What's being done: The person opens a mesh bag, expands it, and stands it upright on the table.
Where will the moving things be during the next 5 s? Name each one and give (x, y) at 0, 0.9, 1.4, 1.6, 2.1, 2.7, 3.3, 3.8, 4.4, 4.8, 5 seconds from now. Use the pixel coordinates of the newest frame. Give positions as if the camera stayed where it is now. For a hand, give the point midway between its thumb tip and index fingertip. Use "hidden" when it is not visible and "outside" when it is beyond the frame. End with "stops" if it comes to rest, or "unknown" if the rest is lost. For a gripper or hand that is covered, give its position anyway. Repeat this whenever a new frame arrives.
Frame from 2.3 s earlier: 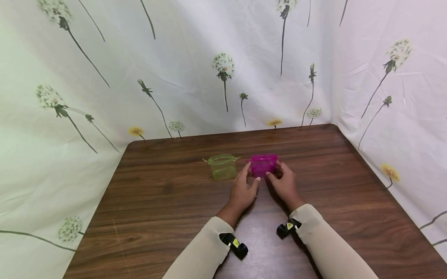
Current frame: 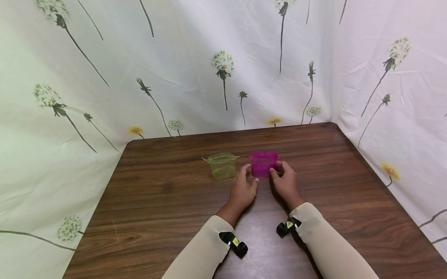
pink mesh drawstring bag: (263, 165) (264, 169) (263, 171) (264, 171) (263, 174) (264, 175) (263, 174) (264, 173) (263, 168) (263, 166) (263, 163)
right hand: (263, 167) (265, 169) (257, 177) (259, 174) (261, 175) (264, 180) (263, 177) (262, 173) (267, 167) (267, 164) (266, 162)

